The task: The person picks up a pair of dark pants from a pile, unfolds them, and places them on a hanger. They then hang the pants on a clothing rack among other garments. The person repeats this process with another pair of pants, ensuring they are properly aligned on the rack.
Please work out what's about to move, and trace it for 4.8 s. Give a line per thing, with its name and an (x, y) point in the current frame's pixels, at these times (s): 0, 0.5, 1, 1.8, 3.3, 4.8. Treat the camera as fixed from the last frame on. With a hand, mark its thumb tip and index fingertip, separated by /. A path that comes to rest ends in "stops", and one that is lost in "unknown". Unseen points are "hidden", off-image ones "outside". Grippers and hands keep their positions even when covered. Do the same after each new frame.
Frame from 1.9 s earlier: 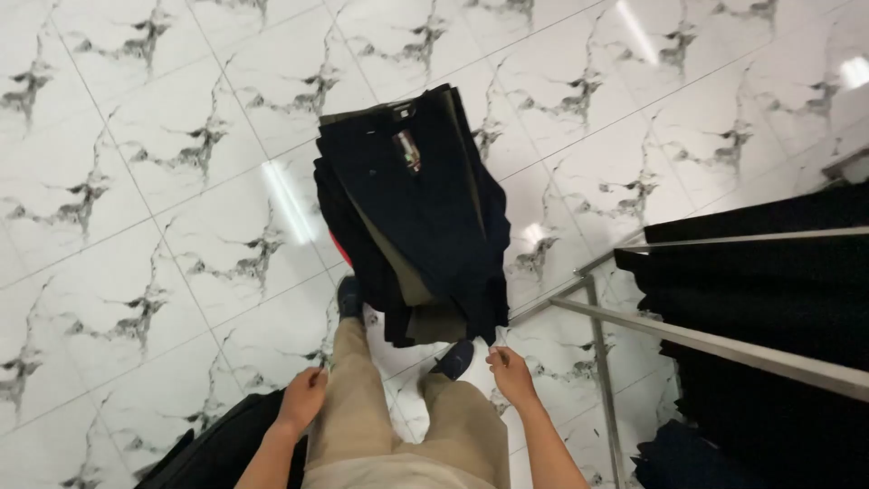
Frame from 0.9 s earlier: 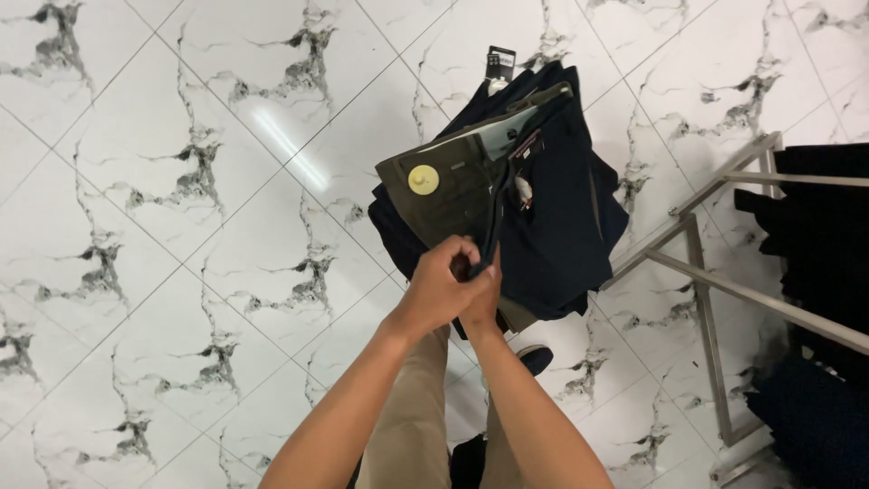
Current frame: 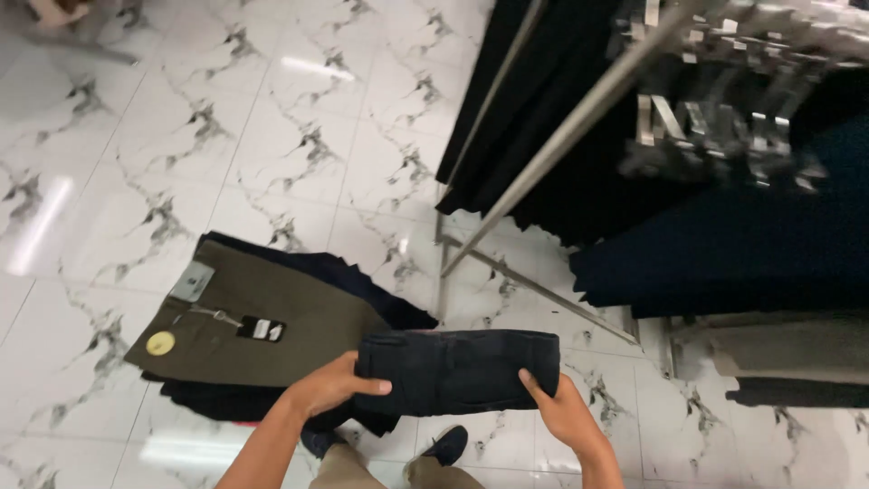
dark navy pants: (458, 371) (691, 440) (805, 483) outside (851, 456) outside
left hand: (392, 384)/(404, 361) (683, 422)/(658, 414) (809, 453)/(790, 447) outside (766, 438)/(750, 429) (822, 448)/(793, 438)
right hand: (520, 367)/(522, 361) (762, 476)/(737, 452) outside outside outside outside

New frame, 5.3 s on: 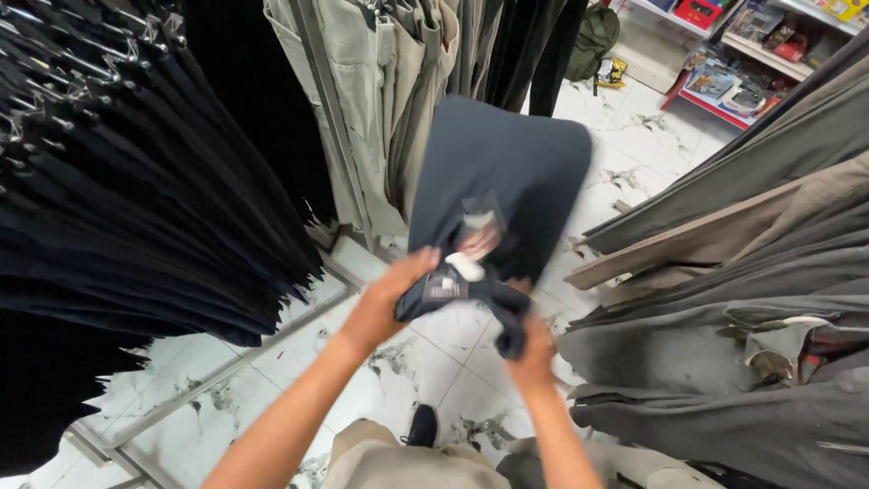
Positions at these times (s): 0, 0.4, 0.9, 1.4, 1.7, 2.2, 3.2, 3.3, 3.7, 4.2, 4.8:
dark navy pants: (496, 204) (430, 396) (509, 231) (412, 409) (434, 314) (416, 345) (241, 451) (198, 479) outside outside outside
left hand: (431, 296)/(439, 258) (390, 378)/(382, 383) (430, 298)/(416, 212) (369, 400)/(348, 404) (380, 280)/(398, 250) (367, 415)/(363, 419) outside outside outside outside outside
right hand: (505, 311)/(513, 300) (473, 385)/(480, 401) (570, 316)/(581, 284) (456, 402)/(475, 414) (528, 318)/(513, 280) (462, 408)/(471, 419) (316, 411)/(321, 351) (281, 449)/(281, 395) (75, 435)/(116, 433) outside outside

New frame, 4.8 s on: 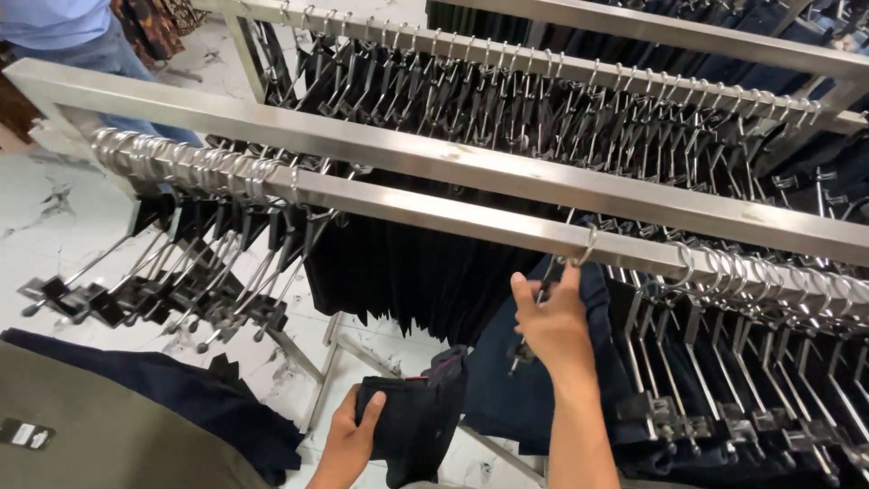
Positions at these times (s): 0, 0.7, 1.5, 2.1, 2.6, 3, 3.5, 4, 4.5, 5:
dark navy pants: (414, 418) (439, 385) (404, 410) outside outside outside outside outside outside outside
metal clip hanger: (546, 285) (491, 331) (449, 415) outside outside outside outside outside outside outside
left hand: (380, 386)/(385, 399) (400, 366)/(392, 395) (365, 396)/(377, 410) outside outside outside outside outside outside outside
right hand: (520, 276)/(572, 247) (488, 344)/(476, 342) (444, 414)/(445, 440) outside outside outside outside outside outside outside

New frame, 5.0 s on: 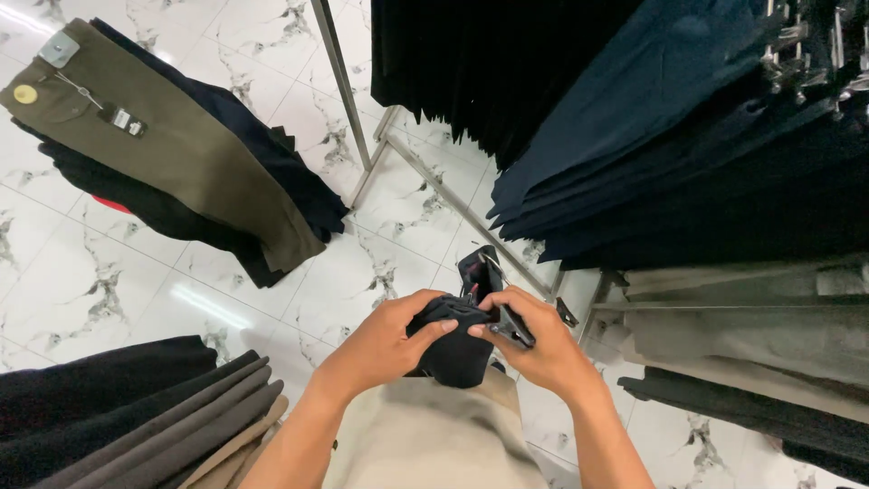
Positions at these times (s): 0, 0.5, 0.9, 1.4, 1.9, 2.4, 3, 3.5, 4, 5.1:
dark navy pants: (458, 340) (460, 335) (463, 331) (466, 332) (458, 330) (459, 331) (467, 345) (476, 331) (461, 325) (494, 309)
metal clip hanger: (516, 323) (518, 326) (535, 294) (528, 317) (539, 311) (537, 307) (539, 313) (536, 300) (521, 302) (507, 265)
left hand: (449, 319)/(458, 305) (458, 323)/(467, 315) (456, 314)/(466, 305) (455, 314)/(468, 305) (455, 313)/(463, 300) (453, 318)/(465, 304) (480, 356)/(466, 323) (464, 327)/(465, 315) (444, 319)/(443, 308) (421, 282)/(426, 289)
right hand: (478, 331)/(480, 307) (482, 335)/(486, 316) (525, 297)/(519, 289) (494, 307)/(509, 260) (508, 301)/(506, 274) (493, 306)/(486, 291) (482, 324)/(474, 299) (514, 357)/(515, 373) (508, 278)/(495, 271) (600, 306)/(580, 313)

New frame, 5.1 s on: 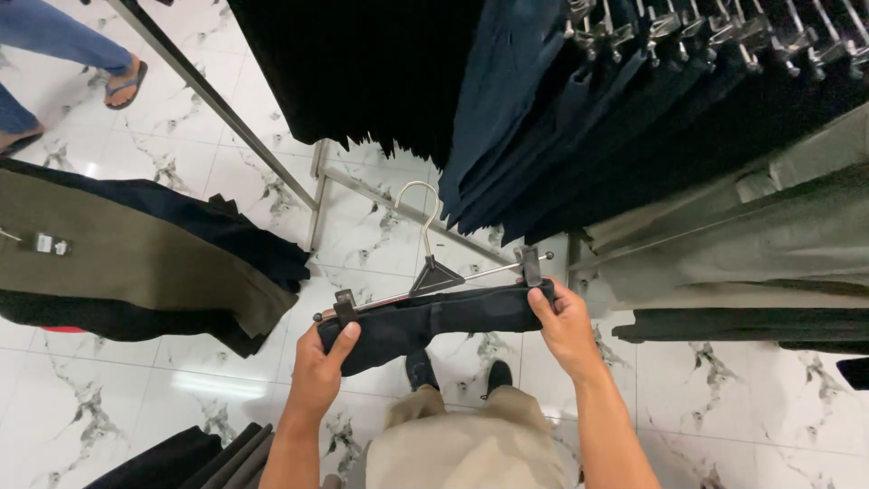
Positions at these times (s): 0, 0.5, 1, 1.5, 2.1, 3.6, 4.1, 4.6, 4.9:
dark navy pants: (434, 323) (544, 338) (633, 369) (659, 375) (663, 373) (694, 386) (704, 371) (700, 373) (690, 381)
metal clip hanger: (434, 278) (523, 301) (618, 329) (633, 337) (635, 362) (640, 375) (649, 378) (624, 354) (616, 356)
left hand: (355, 323)/(365, 326) (442, 333)/(447, 311) (688, 307)/(682, 286) (709, 317)/(690, 287) (720, 346)/(691, 323) (723, 366)/(693, 327) (724, 356)/(711, 323) (709, 348)/(710, 320) (700, 352)/(699, 322)
right hand: (531, 288)/(521, 299) (639, 305)/(622, 302) (680, 321)/(673, 320) (708, 341)/(697, 328) (704, 342)/(701, 325) (725, 350)/(717, 337) (724, 339)/(722, 328) (711, 337)/(713, 325) (698, 342)/(705, 330)

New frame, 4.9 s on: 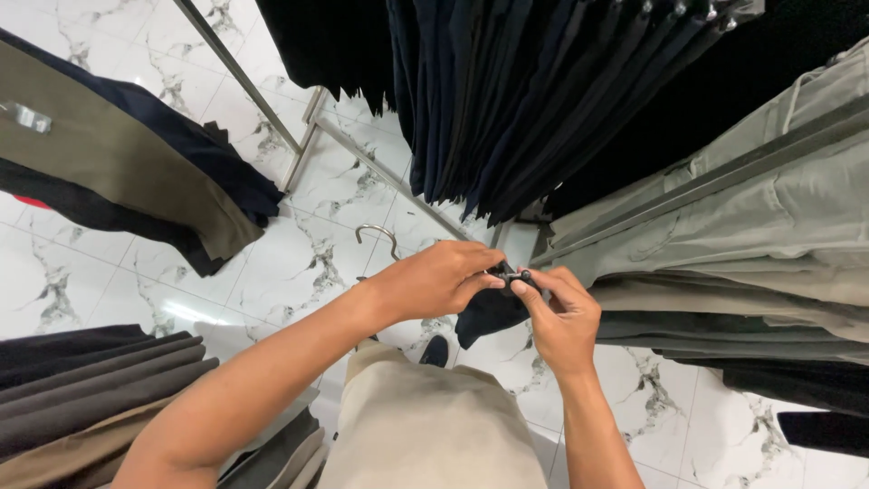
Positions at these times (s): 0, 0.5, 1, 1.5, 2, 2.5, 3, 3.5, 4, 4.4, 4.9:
dark navy pants: (489, 312) (464, 314) (432, 282) (353, 246) (276, 247) (153, 98) (270, 272) (144, 108) (274, 284) (223, 186) (274, 199)
metal clip hanger: (424, 274) (415, 271) (414, 246) (368, 220) (286, 230) (201, 44) (280, 259) (198, 49) (286, 276) (263, 124) (276, 256)
left hand: (493, 280)/(509, 256) (494, 294)/(498, 256) (367, 280)/(318, 249) (290, 230)/(278, 227) (220, 216)/(218, 209) (127, 39)/(96, 14) (231, 246)/(225, 262) (107, 24)/(80, 3) (233, 267)/(219, 281) (196, 111)/(186, 123) (220, 246)/(227, 261)
right hand: (513, 282)/(522, 271) (488, 294)/(498, 273) (492, 272)/(497, 262) (439, 250)/(448, 236) (334, 254)/(348, 254) (273, 75)/(271, 62) (320, 292)/(344, 295) (275, 83)/(277, 76) (330, 310)/(350, 312) (327, 167)/(333, 169) (324, 289)/(326, 291)

